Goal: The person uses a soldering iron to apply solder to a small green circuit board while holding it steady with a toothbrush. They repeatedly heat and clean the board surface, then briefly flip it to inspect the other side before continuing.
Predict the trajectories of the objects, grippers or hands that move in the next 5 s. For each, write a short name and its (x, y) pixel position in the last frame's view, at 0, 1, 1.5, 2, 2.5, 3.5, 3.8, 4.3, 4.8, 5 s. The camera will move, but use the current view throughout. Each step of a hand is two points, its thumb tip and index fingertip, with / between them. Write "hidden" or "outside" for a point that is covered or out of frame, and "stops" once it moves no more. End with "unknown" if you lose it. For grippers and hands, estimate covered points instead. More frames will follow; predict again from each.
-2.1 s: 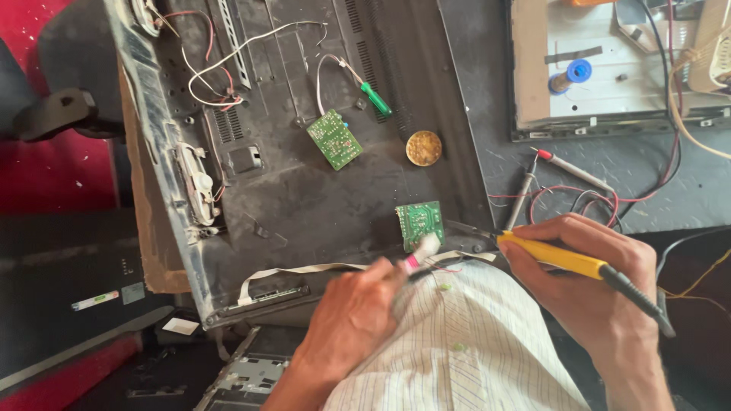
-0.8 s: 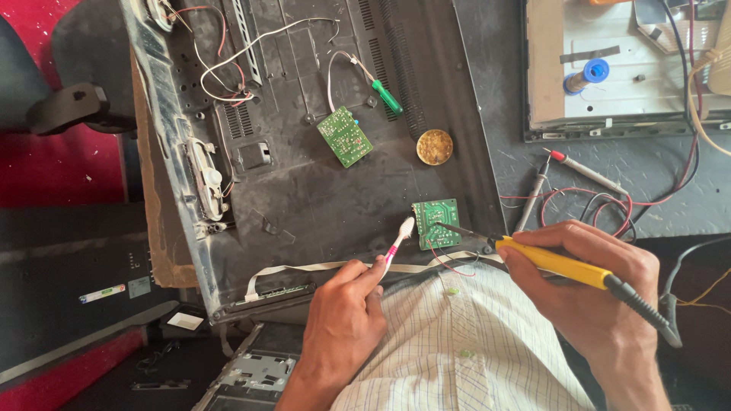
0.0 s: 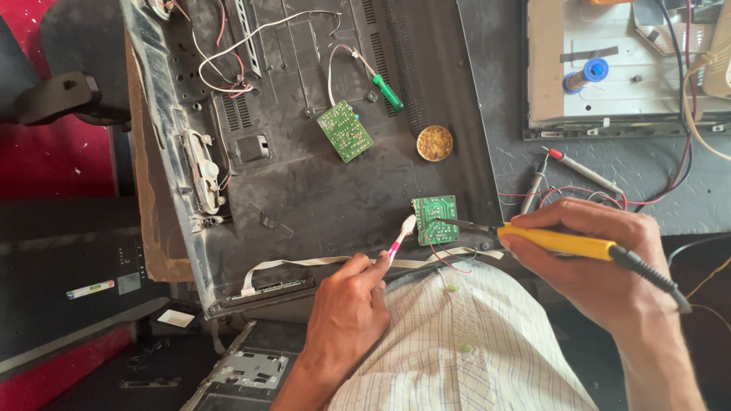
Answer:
yellow soldering iron: (556, 241) (561, 235) (571, 227) (566, 225) (562, 219) (560, 200) (560, 205) (568, 212) (564, 228) (565, 230)
pink and white toothbrush: (395, 247) (396, 246) (395, 246) (396, 246) (396, 246) (396, 245) (396, 246) (397, 237) (414, 251) (414, 251)
left hand: (379, 285)/(388, 253) (377, 286)/(390, 253) (376, 287)/(390, 253) (376, 288)/(390, 254) (375, 289)/(389, 252) (377, 286)/(390, 253) (376, 286)/(389, 253) (373, 274)/(387, 244) (378, 291)/(401, 257) (386, 285)/(406, 253)
right hand: (510, 236)/(520, 218) (512, 238)/(518, 216) (527, 233)/(531, 209) (518, 232)/(524, 210) (515, 227)/(520, 203) (512, 214)/(518, 197) (515, 220)/(516, 196) (523, 225)/(527, 203) (512, 232)/(515, 210) (520, 233)/(526, 214)

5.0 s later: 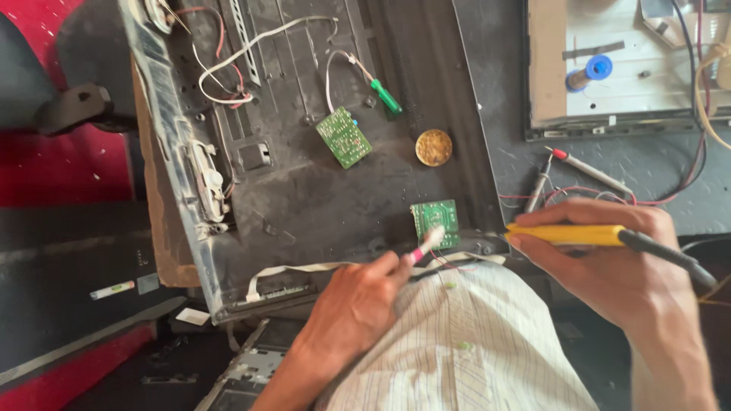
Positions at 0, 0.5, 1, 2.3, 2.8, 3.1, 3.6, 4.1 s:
yellow soldering iron: (565, 235) (595, 234) (572, 246) (562, 247) (561, 254) (571, 254) (555, 256) (553, 255)
pink and white toothbrush: (415, 256) (408, 241) (401, 247) (406, 246) (417, 258) (412, 253) (398, 250) (398, 250)
left hand: (387, 290)/(407, 257) (382, 287)/(406, 260) (376, 281)/(395, 254) (380, 281)/(400, 258) (392, 293)/(412, 260) (387, 293)/(409, 262) (377, 287)/(391, 257) (379, 286)/(393, 256)
right hand: (520, 238)/(526, 219) (541, 228)/(553, 207) (521, 241)/(531, 223) (509, 246)/(522, 224) (510, 247)/(520, 230) (521, 245)/(533, 229) (506, 247)/(516, 232) (505, 247)/(514, 231)

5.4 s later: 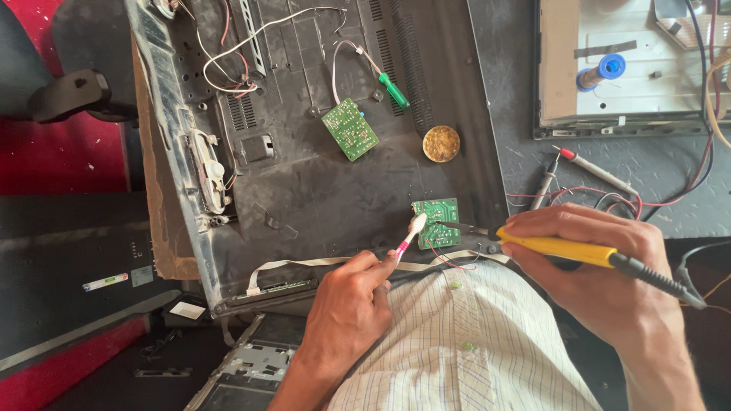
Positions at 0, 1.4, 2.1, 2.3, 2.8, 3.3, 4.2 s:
yellow soldering iron: (557, 247) (573, 251) (558, 245) (550, 241) (552, 231) (564, 234) (579, 241)
pink and white toothbrush: (402, 245) (394, 241) (386, 234) (387, 234) (387, 233) (400, 229) (394, 231)
left hand: (381, 282)/(397, 252) (377, 279)/(387, 249) (374, 272)/(382, 239) (375, 273)/(382, 239) (375, 272)/(383, 239) (382, 268)/(393, 240) (380, 270)/(389, 236)
right hand: (509, 244)/(513, 225) (521, 243)/(530, 224) (505, 239)/(517, 220) (502, 238)/(513, 219) (506, 236)/(516, 214) (516, 237)/(522, 215) (527, 236)/(539, 217)

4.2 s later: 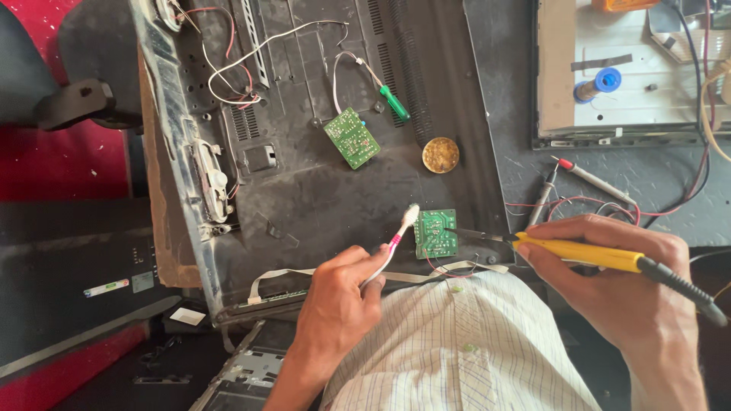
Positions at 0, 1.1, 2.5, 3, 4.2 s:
yellow soldering iron: (578, 251) (554, 264) (575, 257) (575, 261) (542, 278)
pink and white toothbrush: (395, 240) (396, 242) (415, 244) (392, 242) (389, 243)
left hand: (381, 279)/(390, 245) (384, 281)/(392, 245) (388, 282)/(409, 255) (377, 281)/(386, 245) (378, 283)/(384, 248)
right hand: (527, 246)/(538, 228) (506, 254)/(515, 236) (526, 249)/(536, 232) (525, 252)/(534, 235) (496, 261)/(512, 249)

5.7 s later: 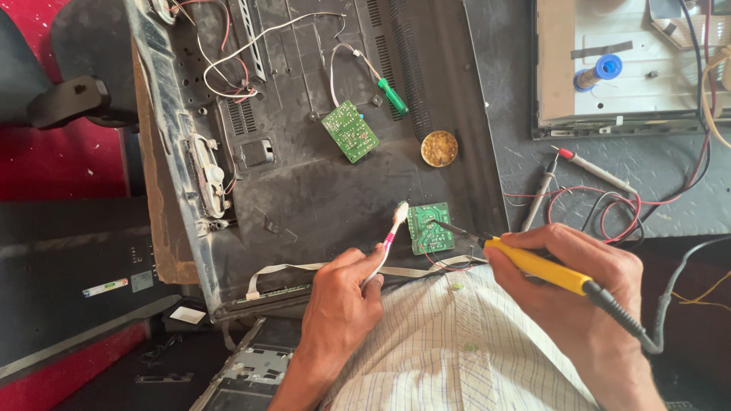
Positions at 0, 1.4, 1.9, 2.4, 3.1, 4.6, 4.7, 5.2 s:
yellow soldering iron: (539, 266) (555, 229) (552, 227) (550, 221) (568, 232) (545, 248) (544, 247) (558, 249)
pink and white toothbrush: (389, 239) (391, 237) (391, 239) (391, 237) (418, 271) (398, 248) (399, 248) (414, 272)
left hand: (378, 277)/(385, 243) (382, 276)/(387, 242) (381, 278)/(387, 242) (379, 278)/(387, 242) (389, 297)/(413, 274) (385, 288)/(392, 252) (385, 288)/(393, 253) (383, 299)/(406, 271)
right hand: (495, 256)/(510, 241) (512, 237)/(519, 215) (507, 235)/(513, 212) (508, 232)/(515, 207) (525, 236)/(531, 213) (498, 243)/(510, 226) (500, 244)/(510, 227) (513, 246)/(523, 229)

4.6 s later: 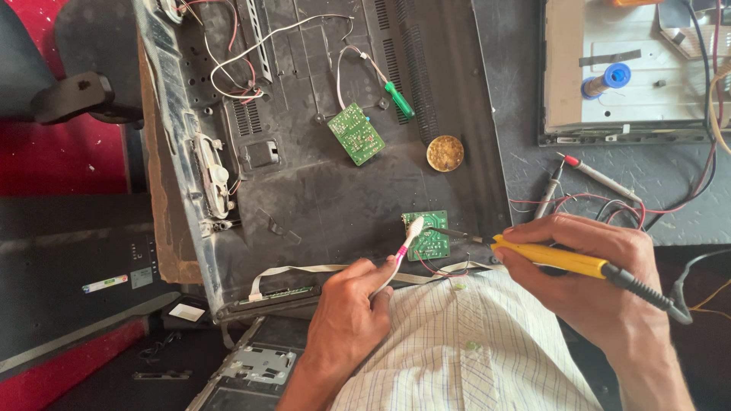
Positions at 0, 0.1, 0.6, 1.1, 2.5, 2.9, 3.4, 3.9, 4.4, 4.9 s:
yellow soldering iron: (551, 256) (550, 255) (564, 256) (549, 259) (562, 257) (544, 262) (541, 260) (540, 254) (541, 257) (563, 264)
pink and white toothbrush: (402, 251) (403, 251) (418, 276) (399, 259) (413, 276) (390, 252) (393, 252) (392, 253) (393, 254) (413, 268)
left hand: (388, 291)/(396, 255) (388, 291)/(397, 256) (386, 302)/(410, 275) (384, 297)/(395, 264) (382, 309)/(406, 277) (374, 290)/(384, 257) (377, 291)/(387, 257) (376, 293)/(386, 259) (376, 292)/(386, 259) (382, 302)/(402, 273)
right hand: (504, 249)/(515, 232) (505, 250)/(516, 233) (518, 252)/(529, 235) (505, 254)/(514, 235) (513, 251)/(524, 234) (502, 255)/(509, 237) (496, 252)/(506, 234) (495, 251)/(508, 232) (496, 254)/(508, 233) (511, 255)/(523, 237)

